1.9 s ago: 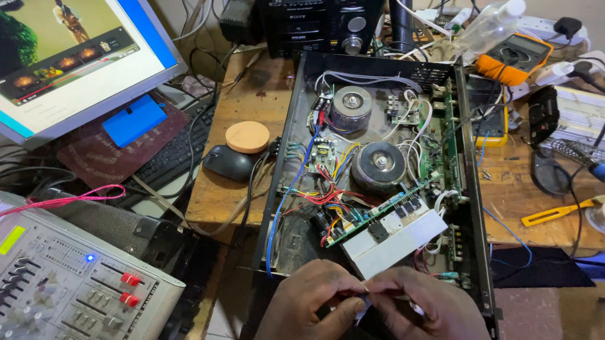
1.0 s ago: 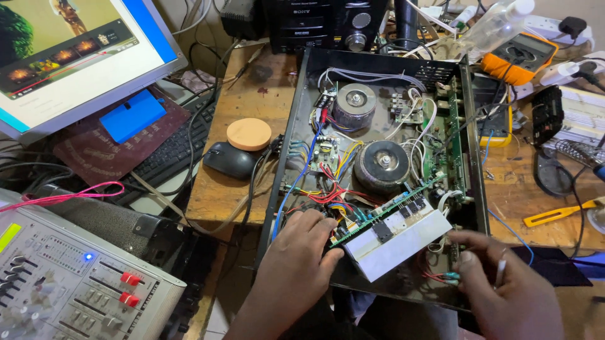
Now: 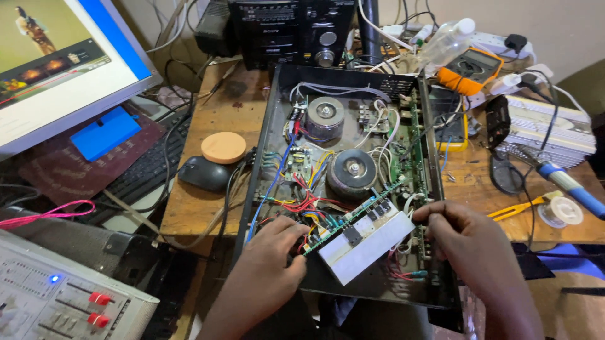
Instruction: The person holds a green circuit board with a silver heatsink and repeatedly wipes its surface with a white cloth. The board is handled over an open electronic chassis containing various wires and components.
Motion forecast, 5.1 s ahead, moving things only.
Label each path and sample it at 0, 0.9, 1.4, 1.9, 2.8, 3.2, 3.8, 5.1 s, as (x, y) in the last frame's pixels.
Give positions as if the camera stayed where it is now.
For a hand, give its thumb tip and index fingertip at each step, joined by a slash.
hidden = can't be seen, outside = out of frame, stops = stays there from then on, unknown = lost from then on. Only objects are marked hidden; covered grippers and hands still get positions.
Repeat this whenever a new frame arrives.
green circuit board with silver heatsink: (363, 238) (362, 237) (362, 237) (366, 238) (363, 241) (375, 232) (380, 192) (381, 176)
clear-handled tester screwdriver: (407, 236) (331, 173) (340, 144) (335, 147) stops
multicolored wire bundle with white connector: (317, 219) (317, 219) (317, 219) hidden hidden hidden (334, 218) (322, 205)
left hand: (298, 258)/(311, 232) (330, 207)/(311, 229) (330, 148)/(313, 148) (357, 218)/(343, 218) (349, 220)/(332, 224) (346, 219)/(343, 219) (326, 229)/(339, 228) (327, 234)/(332, 218)
right hand: (436, 223)/(414, 224) (443, 200)/(429, 196) (429, 255)/(414, 247) (386, 255)/(389, 263) (374, 219)/(386, 255) (380, 219)/(380, 244) (389, 179)/(413, 202) (413, 195)/(425, 211)

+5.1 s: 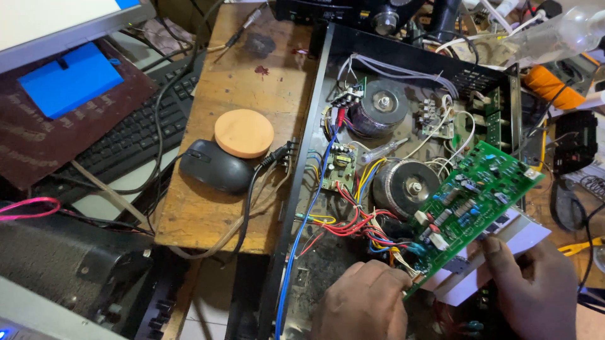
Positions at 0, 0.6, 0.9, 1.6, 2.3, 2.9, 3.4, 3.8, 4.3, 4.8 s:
green circuit board with silver heatsink: (475, 225) (483, 222) (480, 222) (475, 233) (476, 245) (474, 252) (424, 241) (408, 233) (412, 235) (419, 238)
multicolored wire bundle with white connector: (389, 251) (387, 250) (387, 247) (379, 239) (390, 238) (385, 256) (341, 254) (332, 256) (348, 266) (353, 268)
left hand: (398, 298)/(409, 279) (399, 269)/(407, 264) (401, 273)/(416, 269) (421, 274)/(433, 267) (435, 282)/(442, 289) (441, 285)/(450, 289) (393, 273)/(394, 268) (383, 267)/(384, 264) (395, 300)/(397, 305) (395, 303)/(403, 308)
right hand: (492, 241)/(499, 260) (494, 245)/(489, 259) (493, 245)/(484, 267) (485, 242)/(483, 246) (492, 244)/(486, 241) (504, 250)/(513, 263) (469, 253)/(497, 249) (476, 285)/(461, 225) (485, 287)/(466, 227) (488, 294)/(467, 233)

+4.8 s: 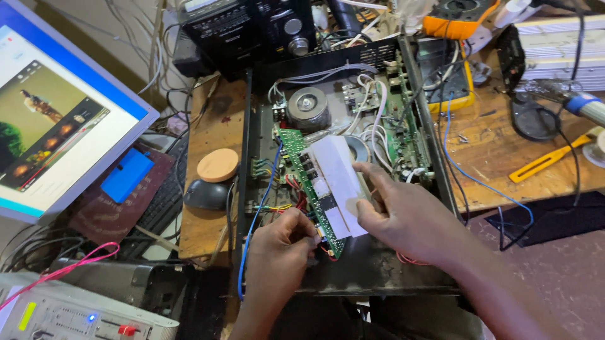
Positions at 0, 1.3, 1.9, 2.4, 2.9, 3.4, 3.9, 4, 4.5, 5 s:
green circuit board with silver heatsink: (326, 189) (339, 188) (342, 186) (338, 187) (337, 188) (343, 188) (346, 191) (345, 191) (343, 187) (335, 188)
multicolored wire bundle with white connector: (317, 236) (327, 239) (327, 236) (324, 237) (322, 235) (320, 227) (320, 240) (321, 240) (330, 242) (326, 240)
left hand: (314, 242)/(314, 242) (319, 240)/(322, 243) (322, 236)/(321, 232) (318, 236)/(321, 241) (318, 233)/(318, 242) (299, 235)/(293, 240) (305, 242)/(320, 232) (311, 241)/(319, 233) (324, 241)/(324, 241) (320, 239)/(322, 237)
right hand: (362, 208)/(353, 171) (348, 217)/(379, 172) (349, 219)/(375, 184) (346, 218)/(372, 187) (346, 220)/(373, 189) (350, 219)/(376, 188) (350, 223)/(377, 200) (348, 221)/(377, 200) (350, 220)/(375, 191) (346, 221)/(374, 194)

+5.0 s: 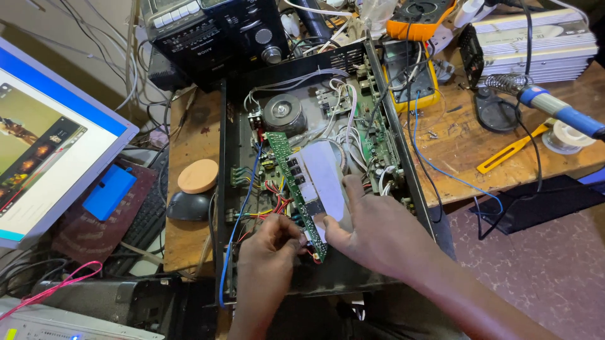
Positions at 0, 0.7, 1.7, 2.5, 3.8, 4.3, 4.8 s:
multicolored wire bundle with white connector: (304, 242) (304, 242) (309, 242) (308, 241) (293, 246) hidden hidden
left hand: (299, 242)/(300, 239) (302, 239)/(298, 240) (306, 247)/(304, 253) (308, 242)/(304, 243) (314, 248)/(303, 237) (310, 246)/(300, 236) (309, 246)/(300, 237)
right hand: (321, 222)/(348, 194) (321, 221)/(346, 197) (325, 221)/(349, 196) (325, 221)/(348, 191) (332, 227)/(352, 192) (338, 258)/(337, 264) (337, 252)/(318, 247)

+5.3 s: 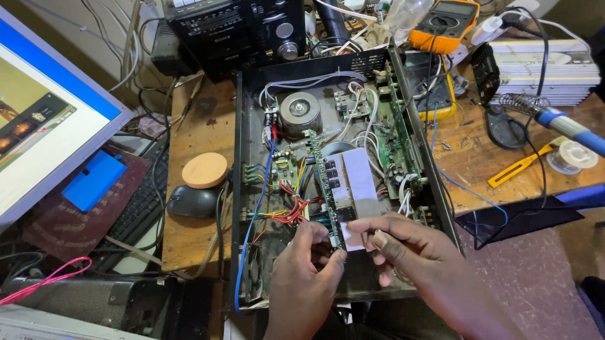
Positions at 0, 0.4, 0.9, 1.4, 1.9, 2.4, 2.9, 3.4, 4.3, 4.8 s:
left hand: (340, 254)/(329, 240) (340, 253)/(329, 242) (336, 255)/(326, 241) (334, 256)/(327, 242) (336, 253)/(327, 241) (335, 254)/(326, 241) (337, 255)/(327, 244) (334, 256)/(325, 243) (328, 249)/(327, 240) (322, 244)/(327, 236)
right hand: (377, 239)/(348, 233) (349, 248)/(347, 240) (341, 248)/(337, 237) (345, 249)/(338, 239) (345, 252)/(341, 240) (342, 259)/(343, 247) (346, 255)/(351, 248) (345, 263)/(341, 246) (347, 256)/(340, 240) (349, 256)/(343, 241)

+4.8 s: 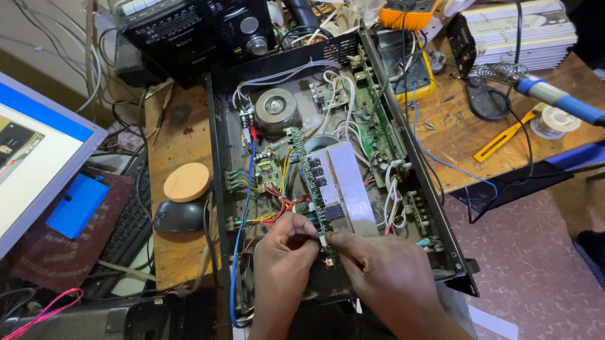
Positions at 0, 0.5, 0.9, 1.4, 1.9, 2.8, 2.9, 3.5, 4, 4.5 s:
multicolored wire bundle with white connector: (318, 242) (318, 243) (318, 242) (319, 241) (296, 231) stops
left hand: (311, 246)/(315, 237) (316, 242)/(317, 241) (319, 243)/(317, 243) (320, 243)/(321, 241) (335, 260)/(324, 246) (329, 249)/(315, 237) (329, 249)/(315, 231) (331, 253)/(330, 239) (333, 257)/(335, 241) (325, 254)/(324, 249)
right hand: (340, 254)/(332, 240) (342, 252)/(335, 241) (342, 252)/(333, 240) (343, 252)/(335, 240) (342, 255)/(334, 238) (353, 257)/(332, 237) (357, 255)/(335, 239) (343, 259)/(357, 181) (349, 246)/(352, 188) (348, 249)/(355, 193)

